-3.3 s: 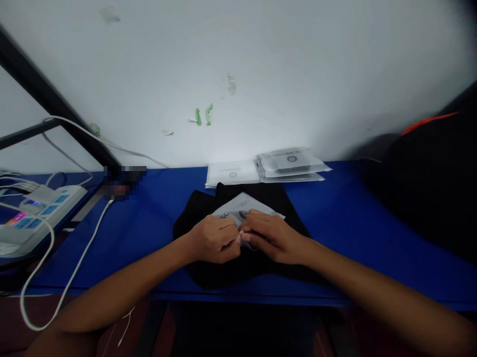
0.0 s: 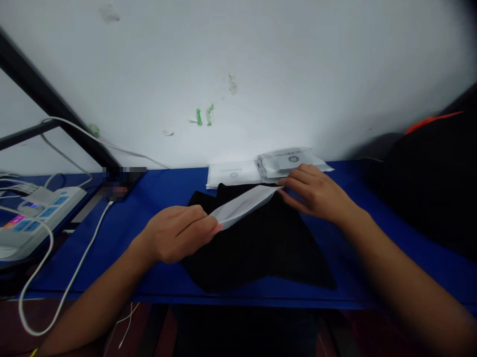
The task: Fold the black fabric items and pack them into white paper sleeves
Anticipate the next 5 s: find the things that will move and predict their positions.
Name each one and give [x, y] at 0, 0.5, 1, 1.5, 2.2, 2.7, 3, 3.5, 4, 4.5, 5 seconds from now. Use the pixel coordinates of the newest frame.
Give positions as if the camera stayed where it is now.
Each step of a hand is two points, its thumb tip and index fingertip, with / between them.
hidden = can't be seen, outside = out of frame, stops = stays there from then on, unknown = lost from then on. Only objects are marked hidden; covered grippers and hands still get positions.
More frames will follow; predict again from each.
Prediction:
white sleeve with logo: [242, 205] [244, 204] [291, 154] [298, 152] stops
black fabric item: [250, 244] [250, 244] [250, 244] [248, 234] [249, 216] [251, 200] [253, 203] [245, 217] [240, 222] stops
left hand: [213, 224]/[213, 228] [218, 232]/[218, 226] [233, 253]/[229, 242] [200, 291]/[201, 276] [197, 211]/[198, 215] [223, 193]/[222, 190] [219, 205]/[220, 205] [198, 206]/[196, 196] [192, 235]/[187, 242] [186, 233]/[180, 227] [197, 200]/[188, 186]
right hand: [279, 195]/[274, 189] [273, 198]/[252, 185] [305, 172]/[292, 155] [297, 284]/[298, 276] [300, 210]/[293, 207] [280, 187]/[275, 189] [291, 196]/[286, 195] [295, 236]/[288, 235] [287, 236]/[280, 237] [288, 238]/[280, 235] [281, 255]/[264, 235]

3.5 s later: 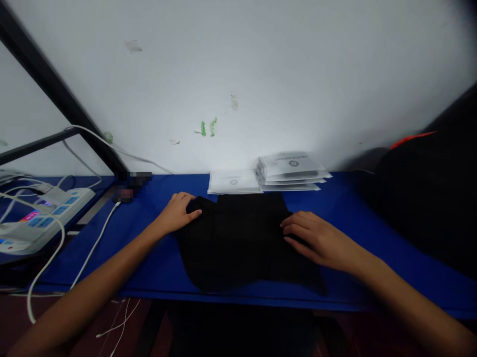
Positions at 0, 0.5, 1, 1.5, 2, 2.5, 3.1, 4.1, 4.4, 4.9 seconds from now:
white sleeve with logo: [234, 180] [234, 180] [234, 180] [234, 180] [234, 180] [234, 180] [234, 180] [234, 186] [250, 197] [240, 203]
black fabric item: [241, 218] [237, 222] [236, 221] [237, 219] [245, 220] [245, 217] [256, 213] [254, 217] [242, 218] [243, 229]
left hand: [199, 209]/[198, 200] [193, 235]/[187, 242] [187, 233]/[182, 228] [199, 203]/[191, 189] [220, 217]/[221, 210] [211, 212]/[201, 211] [246, 225]/[245, 217] [210, 190]/[217, 185] [222, 223]/[238, 202] [223, 235]/[248, 209]
right hand: [288, 239]/[283, 238] [281, 239]/[275, 240] [282, 241]/[275, 238] [275, 257]/[260, 237] [276, 258]/[261, 238] [283, 246]/[270, 228] [285, 237]/[269, 219] [267, 227]/[244, 210] [259, 229]/[241, 219] [250, 230]/[238, 213]

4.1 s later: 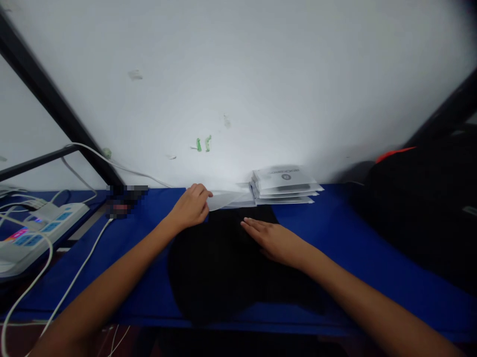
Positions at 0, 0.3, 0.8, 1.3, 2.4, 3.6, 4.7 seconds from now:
white sleeve with logo: [230, 199] [244, 212] [235, 218] [241, 225] [232, 217] [283, 166] [283, 171]
black fabric item: [247, 233] [233, 236] [237, 245] hidden hidden hidden hidden
left hand: [206, 204]/[213, 199] [216, 239]/[232, 217] [218, 251]/[243, 224] [228, 250]/[243, 242] [202, 218]/[203, 221] [224, 240]/[225, 228] [182, 312]/[188, 311]
right hand: [263, 242]/[239, 224] [253, 245]/[235, 235] [245, 246]/[234, 228] unknown

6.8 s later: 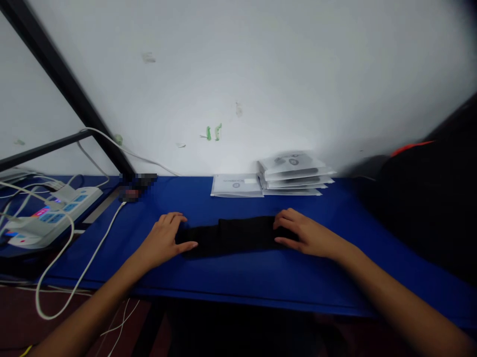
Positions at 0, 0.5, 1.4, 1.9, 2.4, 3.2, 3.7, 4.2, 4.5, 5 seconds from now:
white sleeve with logo: [236, 184] [236, 184] [236, 184] [236, 184] [236, 184] [228, 193] [232, 202] [248, 210] [254, 204] [254, 206]
black fabric item: [233, 235] [227, 221] [241, 223] [239, 227] [250, 221] [259, 235] [240, 229] [247, 218] [252, 210] [257, 204]
left hand: [196, 242]/[188, 229] [186, 201]/[175, 195] [217, 215]/[204, 205] [224, 226]/[231, 215] [244, 230]/[246, 224] [223, 211]/[232, 207] [221, 229]/[243, 209] [234, 242]/[256, 220] [231, 218]/[236, 219] [233, 220]/[235, 227]
right hand: [277, 239]/[272, 231] [272, 234]/[258, 219] [274, 233]/[266, 214] [276, 234]/[267, 215] [266, 250]/[258, 213] [276, 241]/[262, 234] [250, 234]/[235, 216] [245, 223]/[237, 219] [252, 218]/[245, 204] [242, 222]/[238, 220]

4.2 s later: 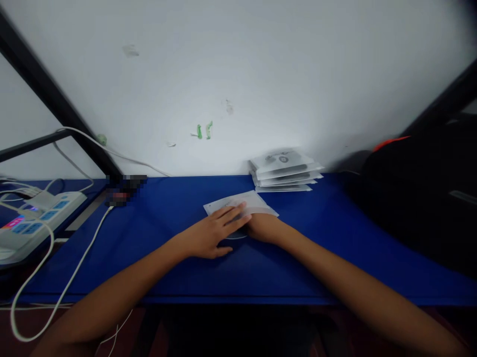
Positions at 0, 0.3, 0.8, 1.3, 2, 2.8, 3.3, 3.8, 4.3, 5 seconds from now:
white sleeve with logo: [242, 209] [248, 203] [248, 205] [230, 195] [243, 184] [279, 156] [280, 155] [303, 151] [313, 171] [308, 163]
black fabric item: [241, 217] [246, 209] [251, 203] [232, 196] hidden hidden hidden hidden hidden hidden
left hand: [229, 242]/[250, 218] [225, 218]/[230, 219] [227, 220]/[230, 227] [196, 188]/[194, 195] [198, 185]/[200, 188] [218, 217]/[216, 209] stops
right hand: [240, 223]/[231, 219] [246, 218]/[239, 204] [237, 221]/[233, 220] [269, 190]/[266, 191] [269, 190]/[260, 184] [277, 179]/[282, 157] [281, 169]/[279, 167] [298, 169]/[297, 163] [281, 179]/[281, 164] [270, 180]/[272, 164]

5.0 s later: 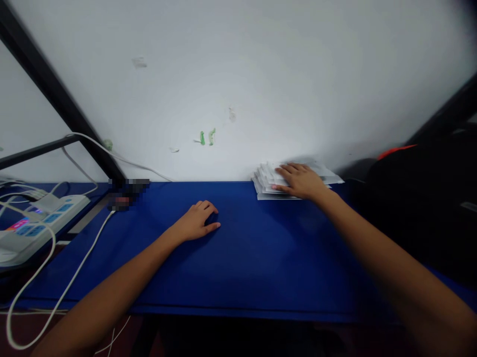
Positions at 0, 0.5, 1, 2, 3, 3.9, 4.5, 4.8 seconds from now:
white sleeve with logo: [315, 172] [315, 172] [315, 172] [298, 208] [292, 199] [286, 207] [273, 212] [239, 215]
left hand: [220, 224]/[219, 215] [220, 225]/[219, 216] [220, 225]/[219, 215] [220, 225]/[219, 215] [231, 241]/[231, 214] [231, 241]/[230, 214] [235, 238]/[234, 206] [225, 223]/[232, 224]
right hand: [273, 187]/[274, 171] [270, 181]/[269, 173] [267, 189]/[267, 168] [266, 218]/[258, 209] [238, 247]/[231, 221] [268, 234]/[257, 213] [277, 220]/[261, 206] [255, 226]/[244, 218]

